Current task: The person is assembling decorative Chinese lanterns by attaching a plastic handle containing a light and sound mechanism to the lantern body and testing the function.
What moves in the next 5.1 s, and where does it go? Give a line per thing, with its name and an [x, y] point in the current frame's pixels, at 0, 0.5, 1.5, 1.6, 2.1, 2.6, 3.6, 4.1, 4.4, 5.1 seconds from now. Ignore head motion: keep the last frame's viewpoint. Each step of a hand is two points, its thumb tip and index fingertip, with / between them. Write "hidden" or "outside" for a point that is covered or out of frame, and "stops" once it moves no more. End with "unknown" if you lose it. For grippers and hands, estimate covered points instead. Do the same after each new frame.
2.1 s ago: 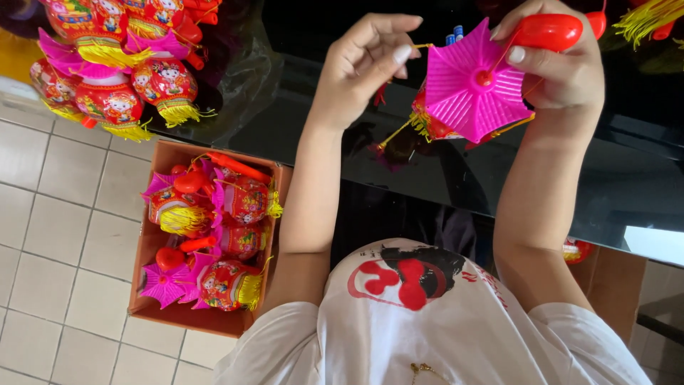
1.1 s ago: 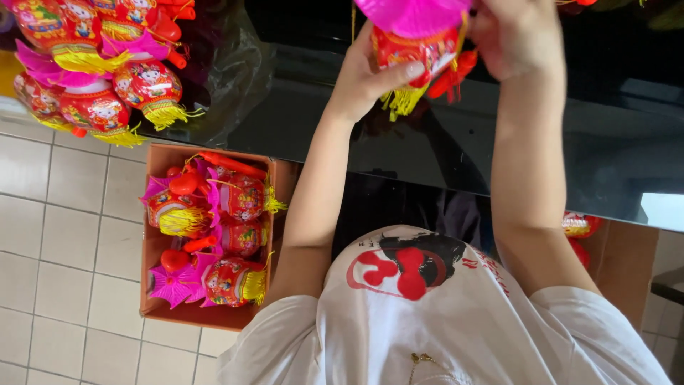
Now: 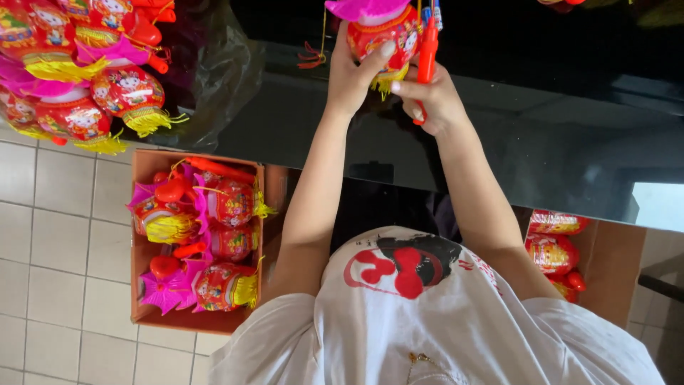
red lantern with pink top and yellow tassel: [383, 34] [375, 25] [370, 30] [358, 31] [368, 34] [387, 39] [384, 17] [391, 10] [387, 13] [368, 46]
red plastic lantern handle: [426, 64] [439, 61] [444, 65] [461, 62] [443, 60] [462, 46] [468, 57] [472, 38] [460, 53] [513, 16]
left hand: [388, 50]/[374, 13] [380, 36]/outside [360, 31]/outside [339, 28]/outside [314, 14]/[354, 2] [338, 36]/[379, 21] [359, 24]/outside [377, 24]/outside [367, 22]/outside [343, 50]/[365, 38]
right hand: [392, 85]/[398, 65] [403, 74]/[409, 54] [422, 83]/[395, 94] [434, 84]/[411, 94] [407, 88]/[382, 92] [409, 80]/[431, 5] [436, 89]/[399, 82] [416, 38]/[430, 41] [412, 70]/[421, 65] [529, 20]/[494, 10]

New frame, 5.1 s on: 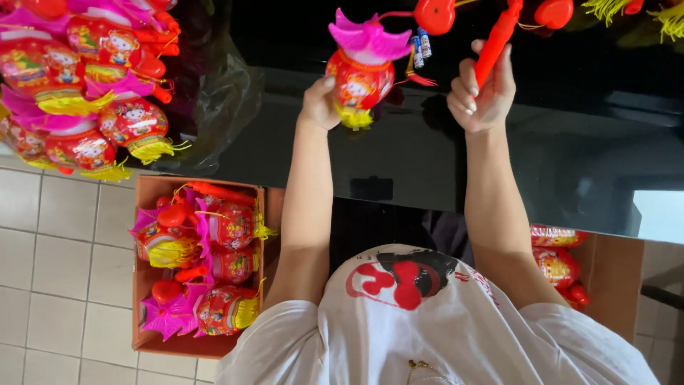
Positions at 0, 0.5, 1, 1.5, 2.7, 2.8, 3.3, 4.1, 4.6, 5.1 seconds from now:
red lantern with pink top and yellow tassel: [360, 77] [366, 86] [371, 86] [387, 88] [382, 100] [384, 108] [394, 166] [386, 130] [394, 90] [388, 78]
red plastic lantern handle: [493, 49] [475, 72] [476, 65] [467, 65] [489, 116] [488, 135] [454, 155] [448, 120] [452, 107] [453, 124]
left hand: [336, 81]/[357, 70] [345, 107]/[359, 72] [356, 114]/[366, 77] [371, 121]/[382, 79] [387, 146]/[363, 58] [384, 154]/[370, 84] [386, 182]/[389, 183] [373, 153]/[387, 118] [364, 95]/[376, 77] [396, 108]/[371, 52]
right hand: [508, 52]/[474, 44] [489, 77]/[455, 70] [490, 67]/[458, 72] [436, 86]/[435, 63] [478, 130]/[480, 96] [475, 146]/[475, 121] [441, 190]/[439, 190] [461, 121]/[441, 109] [474, 96]/[444, 95] [461, 128]/[439, 113]

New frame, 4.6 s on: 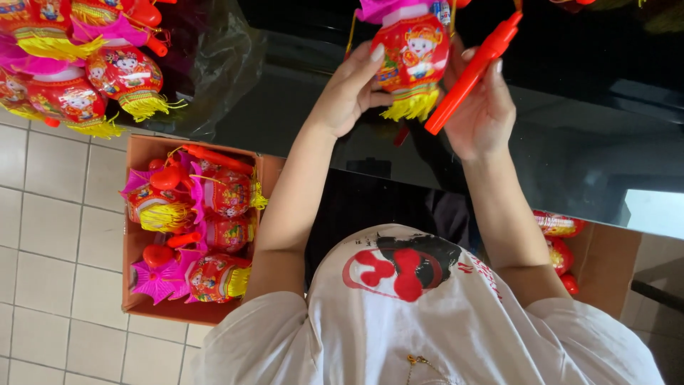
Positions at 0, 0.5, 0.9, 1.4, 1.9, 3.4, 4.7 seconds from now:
red lantern with pink top and yellow tassel: [410, 53] [408, 38] [409, 33] [408, 50] [427, 98] outside outside
red plastic lantern handle: [472, 75] [473, 91] [509, 65] [497, 67] [467, 109] [463, 82] [442, 66]
left hand: [378, 56]/[392, 40] [413, 72]/[389, 9] [361, 53]/[419, 18] [364, 80]/[406, 36] [424, 119]/[420, 88] [467, 72]/[454, 45] [431, 43]/[444, 33]
right hand: [498, 64]/[465, 61] [482, 95]/[459, 78] [545, 49]/[493, 50] [528, 60]/[488, 47] [462, 156]/[464, 114] [467, 74]/[448, 75] [464, 75]/[428, 82]

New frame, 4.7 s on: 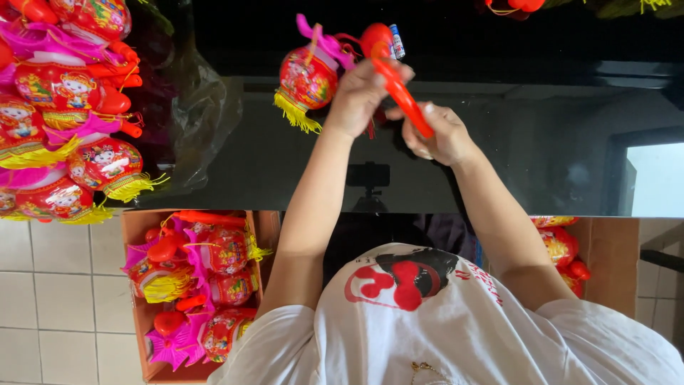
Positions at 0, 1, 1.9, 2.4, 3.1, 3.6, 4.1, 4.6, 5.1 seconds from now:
red plastic lantern handle: [404, 98] [403, 84] [401, 82] [415, 65] [360, 72] [370, 80] stops
blue and white AA battery: [388, 48] [388, 48] [388, 48] [388, 48] [388, 48] [402, 61] hidden hidden hidden
blue and white AA battery: [397, 41] [397, 41] [397, 41] [397, 41] [397, 41] [397, 41] [397, 41] [399, 41] [392, 61]
left hand: [389, 80]/[399, 68] [368, 71]/[374, 56] [368, 67]/[376, 53] [362, 63]/[365, 67] [346, 54]/[352, 64] [358, 60]/[359, 76] stops
right hand: [427, 103]/[395, 113] [428, 103]/[424, 92] [421, 104]/[424, 84] [423, 90]/[433, 69] [382, 60]/[405, 56] [410, 62]/[410, 47] [401, 17]/[407, 2] [400, 40]/[410, 18] [392, 64]/[395, 49]

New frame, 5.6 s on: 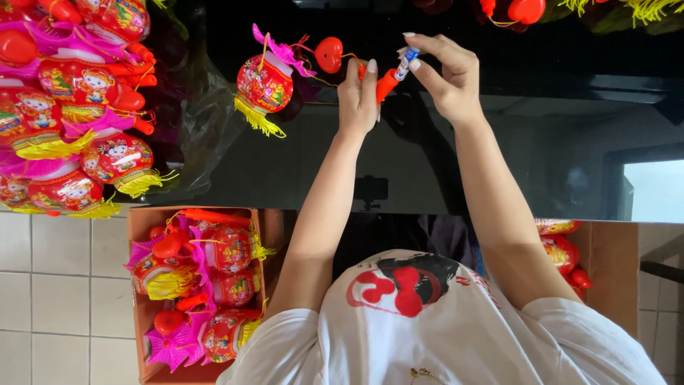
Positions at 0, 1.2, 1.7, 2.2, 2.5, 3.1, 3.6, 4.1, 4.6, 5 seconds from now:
red plastic lantern handle: [383, 89] [408, 94] [410, 93] [402, 92] [401, 95] [393, 87] [397, 92] [398, 90] [415, 104] [424, 101]
blue and white AA battery: [406, 63] [393, 77] hidden hidden hidden hidden hidden hidden hidden hidden
left hand: [372, 65]/[374, 78] [381, 68]/[391, 63] [396, 78]/[401, 63] [391, 82]/[398, 66] [392, 82]/[397, 62] [392, 77]/[391, 58] [391, 78]/[390, 57] [387, 77]/[389, 57] [404, 87]/[406, 64] [337, 120]/[301, 44]
right hand: [410, 59]/[407, 39] [401, 99]/[408, 80] [406, 99]/[410, 83] [402, 104]/[401, 90] [397, 110]/[407, 91] [401, 98]/[397, 93] [401, 94]/[396, 90] [398, 102]/[397, 87] [420, 91]/[407, 102] [426, 105]/[408, 92]

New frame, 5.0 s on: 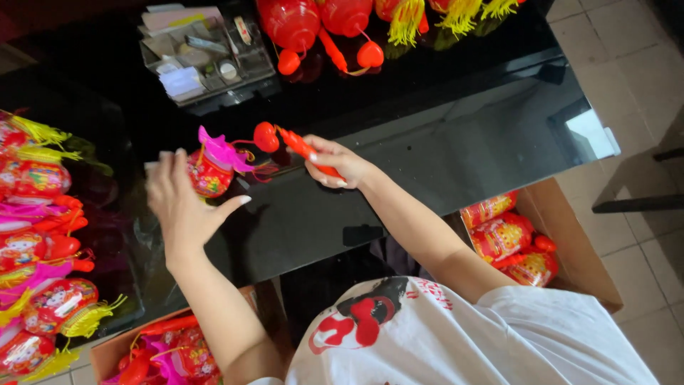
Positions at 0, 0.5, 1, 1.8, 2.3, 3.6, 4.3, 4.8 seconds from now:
red lantern with pink top and yellow tassel: [208, 173] [249, 166] [283, 157] [277, 155] [287, 160] stops
red plastic lantern handle: [310, 154] [313, 144] [319, 132] [312, 141] stops
left hand: [243, 197]/[182, 152] [238, 168]/[217, 147] [263, 172]/[258, 153] [276, 181]/[213, 142] [265, 181]/[251, 145] [262, 179]/[262, 153] [263, 177]/[263, 150] [264, 177]/[268, 154]
right hand: [312, 157]/[294, 152] [315, 139]/[300, 140] [326, 131]/[311, 138] [314, 139]/[300, 131] [315, 134]/[301, 151] [314, 125]/[293, 126] [313, 121]/[293, 129] [308, 130]/[294, 134]

